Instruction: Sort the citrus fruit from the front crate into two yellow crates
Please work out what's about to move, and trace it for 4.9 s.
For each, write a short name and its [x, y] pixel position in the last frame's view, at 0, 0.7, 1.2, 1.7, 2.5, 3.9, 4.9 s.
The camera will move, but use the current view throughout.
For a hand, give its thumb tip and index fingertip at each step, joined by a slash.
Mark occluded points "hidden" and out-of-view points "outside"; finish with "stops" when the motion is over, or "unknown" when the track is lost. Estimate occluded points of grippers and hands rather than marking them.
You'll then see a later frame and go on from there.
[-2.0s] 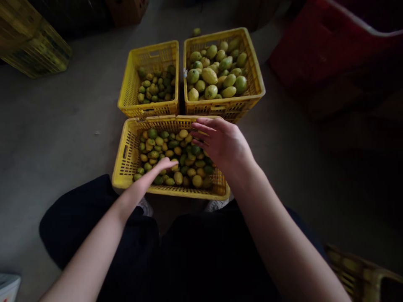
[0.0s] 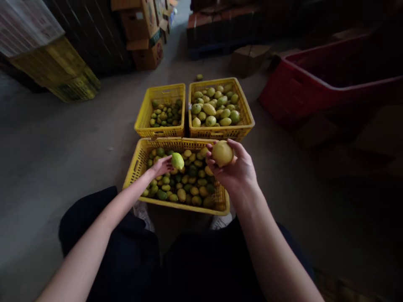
light green lemon: hidden [141, 169] [148, 161] [154, 150] [145, 166] [169, 151] [177, 150]
small yellow lemon: [222, 154] [181, 171] [175, 164] [174, 154] hidden [151, 152] [151, 150]
right hand: [224, 140]/[219, 142] [179, 155]/[175, 162] [176, 146]/[170, 152] [177, 147]/[179, 147] [141, 173]/[139, 154] [171, 144]/[167, 145] [186, 138]/[175, 135]

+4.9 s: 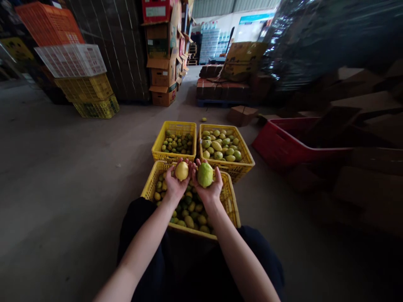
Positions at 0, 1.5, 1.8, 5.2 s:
light green lemon: [205, 174] hidden hidden [228, 134]
left hand: [175, 165]/[182, 159] [174, 179]/[173, 180] [170, 183]/[167, 183] [167, 182]/[168, 192]

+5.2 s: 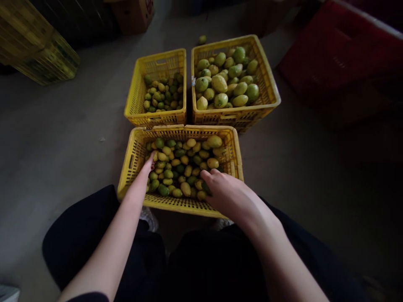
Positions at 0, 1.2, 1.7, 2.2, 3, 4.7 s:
large yellow lemon: hidden [128, 167] [128, 172] [137, 176] [155, 180] [220, 148]
small dark green citrus: hidden [165, 176] [165, 156] [156, 159] [143, 162] [160, 239]
left hand: [155, 152]/[159, 162] [111, 144]/[122, 149] [111, 146]/[130, 146] unknown
right hand: [213, 192]/[203, 181] [171, 175]/[169, 160] [174, 139]/[164, 139] [129, 189]/[124, 156] [141, 175]/[146, 158] [227, 127]/[214, 126]

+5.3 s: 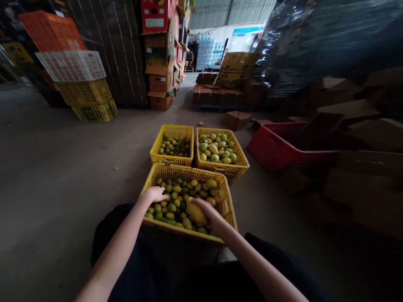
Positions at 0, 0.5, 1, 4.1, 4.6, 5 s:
round pale yellow lemon: hidden hidden hidden [149, 176] [168, 167] [179, 169]
long yellow-green lemon: hidden hidden hidden hidden [192, 164] [200, 172]
left hand: [168, 197]/[165, 191] [164, 193]/[162, 188] [160, 193]/[158, 188] [145, 169]/[147, 167] [163, 161]/[166, 159] [172, 160]/[178, 157]

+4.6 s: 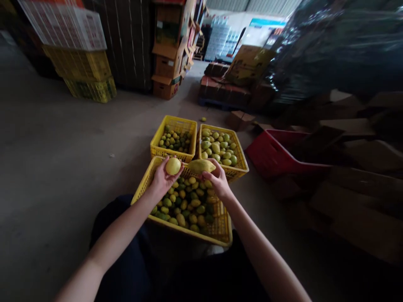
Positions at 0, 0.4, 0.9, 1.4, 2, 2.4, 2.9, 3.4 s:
round pale yellow lemon: [173, 166] [186, 170] [198, 177] [190, 171] [186, 173] [186, 171] [187, 168] [187, 165]
long yellow-green lemon: [201, 167] [209, 176] [214, 182] [204, 178] [205, 177] [202, 176] [203, 171] [203, 168]
left hand: [169, 158]/[172, 157] [179, 159]/[186, 157] [196, 165]/[205, 168] [185, 168]/[195, 167] [182, 163]/[190, 160] [177, 160]/[184, 158] [180, 160]/[188, 155] [179, 157]/[187, 154]
right hand: [202, 171]/[204, 163] [200, 185]/[207, 171] [204, 186]/[209, 174] [207, 174]/[203, 172] [210, 174]/[205, 171] [208, 173]/[202, 168] [209, 168]/[204, 163] [209, 164]/[205, 160]

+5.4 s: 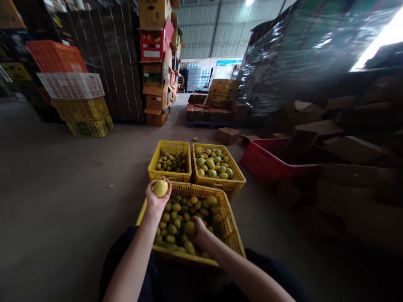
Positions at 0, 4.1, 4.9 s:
long yellow-green lemon: [190, 229] [233, 158] [233, 158]
large green lemon: hidden [234, 203] [226, 199]
right hand: [189, 207]/[186, 207] [231, 192]/[229, 191] [228, 191]/[224, 189]

